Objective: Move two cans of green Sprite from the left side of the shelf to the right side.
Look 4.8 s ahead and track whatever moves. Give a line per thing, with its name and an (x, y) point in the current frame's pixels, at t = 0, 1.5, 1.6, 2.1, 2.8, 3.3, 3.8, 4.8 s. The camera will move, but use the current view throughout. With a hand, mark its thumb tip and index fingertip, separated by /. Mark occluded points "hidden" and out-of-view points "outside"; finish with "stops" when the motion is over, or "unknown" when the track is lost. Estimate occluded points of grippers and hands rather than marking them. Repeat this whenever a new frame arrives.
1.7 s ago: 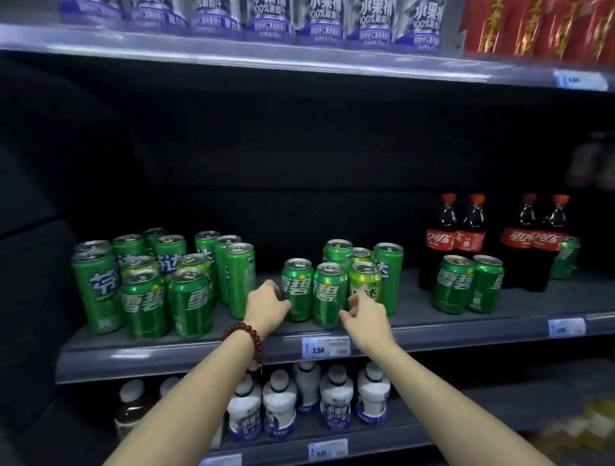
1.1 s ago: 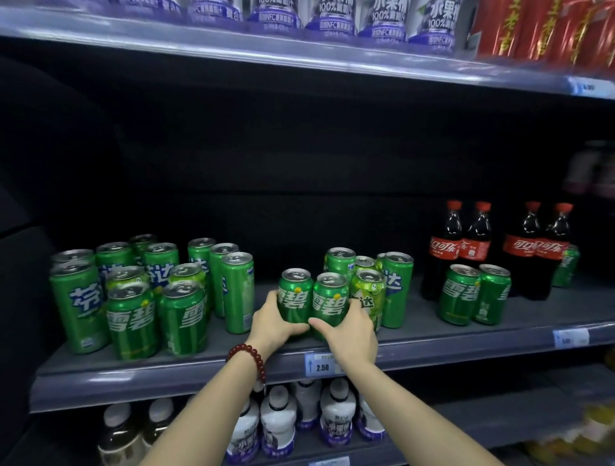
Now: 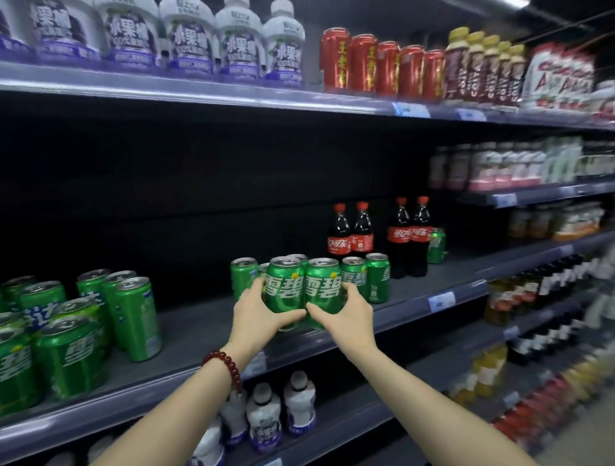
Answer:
green Sprite can: (284, 290) (453, 252) (449, 252) (445, 256) (449, 257) stops
green Sprite can: (324, 290) (472, 251) (467, 252) (459, 258) (459, 260) (473, 255) stops
left hand: (306, 314)/(281, 282) (473, 261)/(447, 250) (470, 260)/(443, 251) (464, 265)/(437, 256) (466, 270)/(442, 258) (456, 258)/(437, 251) (355, 313)/(347, 309) (63, 375)/(50, 375)
right hand: (308, 303)/(334, 283) (470, 255)/(480, 247) (466, 255)/(474, 247) (465, 263)/(463, 252) (470, 267)/(465, 255) (478, 240)/(482, 237) (375, 290)/(380, 290) (124, 346)/(129, 346)

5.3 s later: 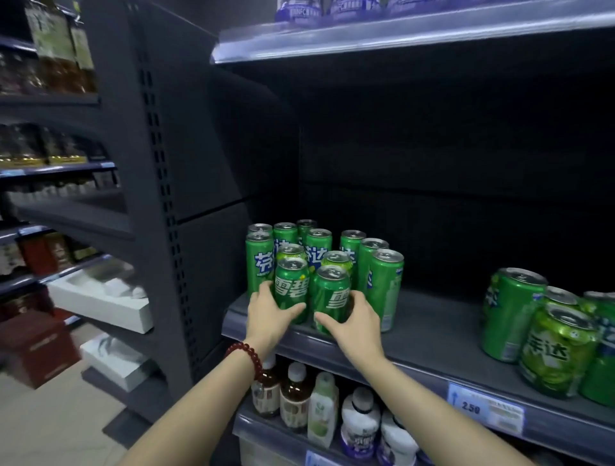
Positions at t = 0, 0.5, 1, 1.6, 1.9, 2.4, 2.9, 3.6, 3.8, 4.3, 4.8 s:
green Sprite can: (290, 288) (293, 287) (333, 296) outside outside outside outside outside outside outside outside
green Sprite can: (331, 299) (331, 296) (380, 302) outside outside hidden hidden outside outside outside outside
left hand: (304, 304)/(271, 281) (310, 304)/(289, 275) (353, 314)/(324, 278) outside/(607, 331) outside outside outside outside outside outside outside
right hand: (314, 312)/(343, 293) (313, 310)/(340, 291) (360, 316)/(386, 293) outside outside outside unknown

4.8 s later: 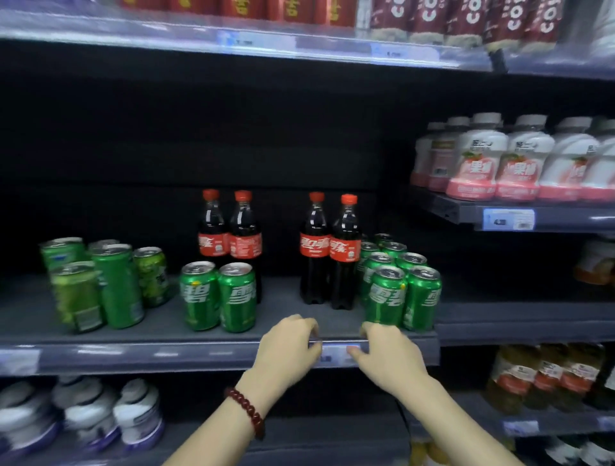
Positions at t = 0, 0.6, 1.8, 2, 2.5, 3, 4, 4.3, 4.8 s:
green Sprite can: (200, 295) (200, 295) (209, 281) (231, 287) (342, 310) (402, 307) (391, 297) (368, 294) (348, 292)
green Sprite can: (237, 297) (237, 297) (248, 284) (271, 290) (386, 318) (448, 310) (436, 299) (410, 298) (386, 295)
left hand: (318, 334)/(318, 328) (148, 338)/(154, 336) (223, 300)/(209, 277) (243, 310)/(231, 283) (363, 338)/(342, 311) (431, 330)/(399, 304) (417, 316)/(387, 291) (391, 314)/(366, 292) (367, 310)/(346, 290)
right hand: (348, 340)/(362, 337) (218, 328)/(236, 326) (225, 307)/(251, 283) (246, 311)/(278, 283) (365, 340)/(394, 309) (426, 330)/(453, 301) (417, 321)/(435, 291) (393, 318)/(409, 289) (367, 314)/(388, 290)

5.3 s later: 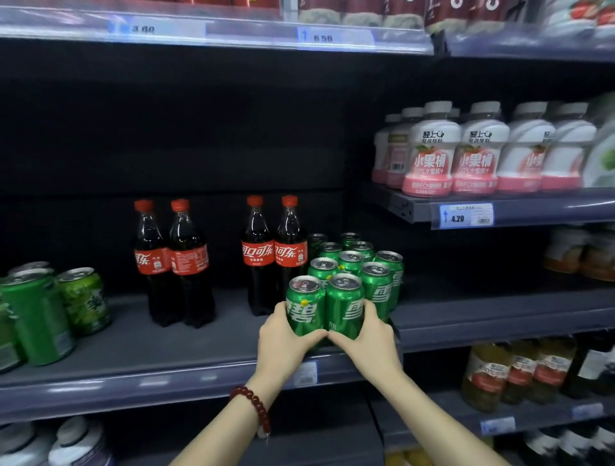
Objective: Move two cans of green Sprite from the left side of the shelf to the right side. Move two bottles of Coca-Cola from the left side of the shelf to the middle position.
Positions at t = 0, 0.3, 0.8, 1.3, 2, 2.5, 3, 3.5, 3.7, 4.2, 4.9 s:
Coca-Cola bottle: (258, 256) (258, 256) (258, 256) (258, 256) (258, 256) (258, 255) (241, 261) (179, 284) (138, 286) (109, 289) (134, 280)
Coca-Cola bottle: (291, 255) (291, 255) (291, 255) (291, 255) (291, 255) (286, 255) (273, 257) (224, 281) (190, 285) (157, 287) (175, 281)
left hand: (326, 331)/(301, 306) (308, 334)/(291, 312) (205, 394)/(212, 388) (127, 391)/(137, 391) (241, 253)/(243, 249) (272, 258)/(259, 237) (257, 261)/(241, 238) (197, 286)/(181, 258) (155, 290)/(141, 254) (124, 287)/(110, 257) (143, 283)/(132, 255)
right hand: (326, 332)/(349, 301) (339, 339)/(356, 309) (260, 402)/(274, 394) (188, 426)/(214, 414) (293, 251)/(305, 248) (270, 253)/(293, 234) (253, 254)/(278, 233) (197, 276)/(242, 246) (167, 283)/(206, 250) (133, 281)/(173, 253) (151, 289)/(188, 261)

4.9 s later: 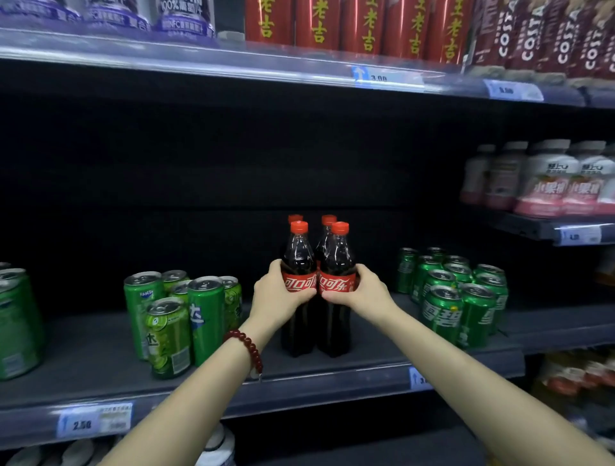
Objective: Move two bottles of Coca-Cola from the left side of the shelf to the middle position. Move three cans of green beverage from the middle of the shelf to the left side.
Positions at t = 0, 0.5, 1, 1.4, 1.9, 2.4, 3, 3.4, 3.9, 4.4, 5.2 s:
tall green Fanta can: (143, 307) (143, 307) (143, 307) (143, 307) (143, 307) (143, 307) (143, 307) (143, 307) (136, 312) (93, 316) outside
tall green Fanta can: (208, 319) (208, 319) (208, 319) (208, 319) (208, 319) (208, 319) (208, 319) (208, 319) (209, 320) (174, 305) outside
left hand: (316, 290)/(292, 265) (307, 334)/(303, 327) (388, 367)/(382, 365) (442, 356)/(436, 356) (424, 354)/(411, 354) (244, 402)/(240, 402) (150, 398)/(157, 398) (126, 342)/(123, 337) (154, 336)/(150, 303) (124, 333)/(111, 305) outside
right hand: (321, 296)/(338, 271) (352, 357)/(358, 335) (408, 392)/(409, 376) (465, 385)/(458, 370) (446, 378)/(431, 364) (289, 411)/(283, 394) (205, 386)/(211, 377) (215, 340)/(229, 327) (188, 341)/(218, 314) (154, 321)/(186, 297) outside

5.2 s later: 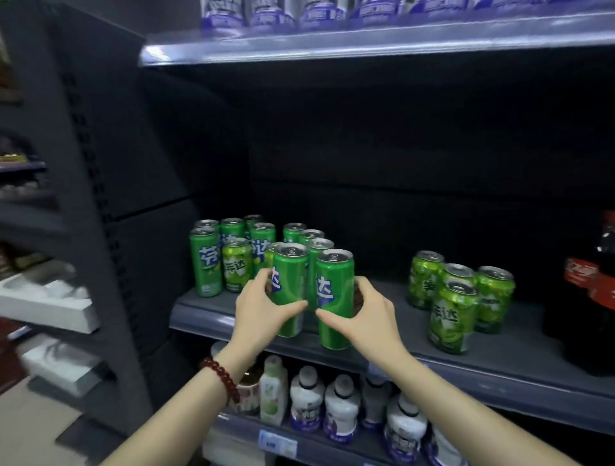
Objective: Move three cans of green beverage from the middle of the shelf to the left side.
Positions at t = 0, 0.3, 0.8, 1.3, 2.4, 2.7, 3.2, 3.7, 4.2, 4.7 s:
tall green Fanta can: (289, 289) (260, 293) (301, 279) (305, 270) stops
tall green Fanta can: (334, 298) (311, 300) (346, 282) (338, 279) (329, 273) stops
lime-green Mirinda can: (272, 256) (272, 256) (272, 256) (272, 256) (272, 256) (272, 256) (278, 267) (276, 267) (277, 271) (275, 278)
left hand: (307, 303)/(286, 277) (278, 305)/(259, 283) (320, 292)/(297, 267) (325, 284)/(302, 262) (269, 294)/(270, 291) (237, 286)/(236, 286) (242, 276)/(227, 274) (254, 278)/(224, 261) (250, 275)/(228, 262) (251, 282)/(233, 267)
right hand: (317, 314)/(336, 288) (293, 317)/(311, 286) (328, 294)/(350, 274) (324, 293)/(345, 276) (298, 308)/(312, 310) (270, 293)/(285, 294) (266, 280)/(291, 262) (261, 274)/(293, 258) (261, 280)/(286, 265) (257, 284)/(280, 270)

